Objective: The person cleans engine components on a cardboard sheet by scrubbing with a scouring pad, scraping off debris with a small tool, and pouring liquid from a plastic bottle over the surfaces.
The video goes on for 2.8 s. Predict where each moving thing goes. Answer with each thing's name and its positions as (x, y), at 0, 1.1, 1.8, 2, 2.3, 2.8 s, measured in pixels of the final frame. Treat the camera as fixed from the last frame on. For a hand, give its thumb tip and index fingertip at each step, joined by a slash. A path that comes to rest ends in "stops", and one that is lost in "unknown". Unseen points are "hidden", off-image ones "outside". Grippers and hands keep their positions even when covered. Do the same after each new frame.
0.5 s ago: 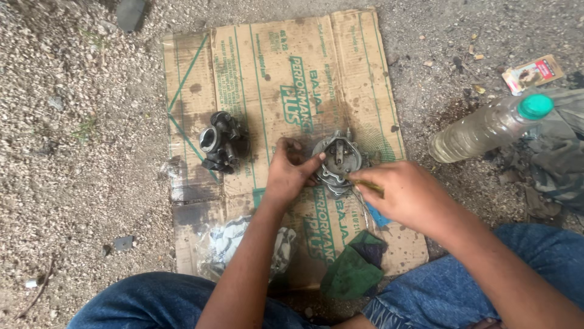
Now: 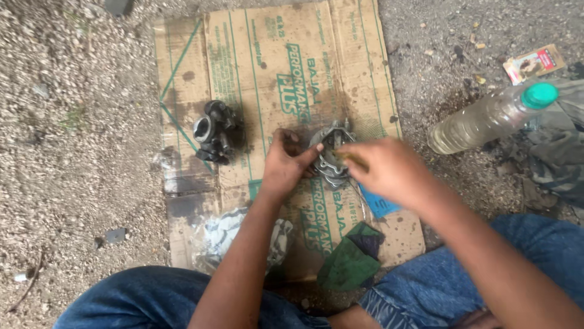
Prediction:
small yellow scraping tool: (350, 159) (350, 167) (362, 156) (363, 159) (362, 163) (354, 167)
right hand: (346, 165)/(335, 153) (357, 180)/(352, 164) (371, 157)/(364, 150) (374, 163)/(368, 158) (372, 166)/(371, 158) (367, 176)/(362, 160)

